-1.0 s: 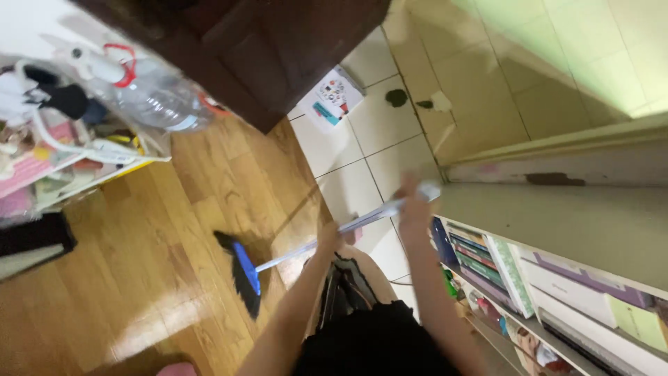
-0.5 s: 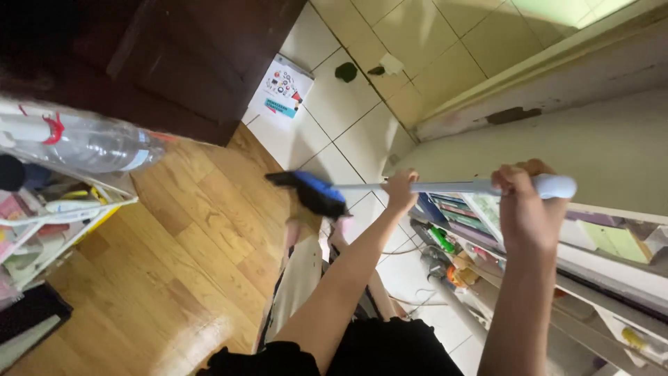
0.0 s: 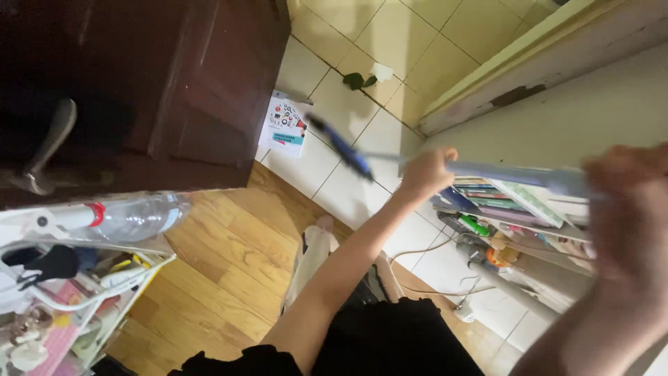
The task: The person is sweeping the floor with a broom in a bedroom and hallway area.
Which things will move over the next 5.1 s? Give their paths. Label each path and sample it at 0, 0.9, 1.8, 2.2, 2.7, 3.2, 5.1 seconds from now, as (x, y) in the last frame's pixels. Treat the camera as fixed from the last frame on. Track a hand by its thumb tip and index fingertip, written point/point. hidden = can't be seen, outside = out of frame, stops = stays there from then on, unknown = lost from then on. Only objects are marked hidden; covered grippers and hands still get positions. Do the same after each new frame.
blue broom with black bristles: (423, 163) (418, 175) (451, 209) (406, 223) (366, 118) (395, 137) outside
left hand: (444, 169)/(447, 166) (416, 174)/(417, 176) (515, 220)/(488, 201) (468, 146)/(450, 154) outside (368, 10)/(360, 24) unknown
right hand: (600, 174)/(612, 194) (505, 240)/(469, 236) (417, 189)/(429, 184) (389, 212)/(386, 220) (344, 119)/(344, 113) (366, 141)/(367, 145) outside

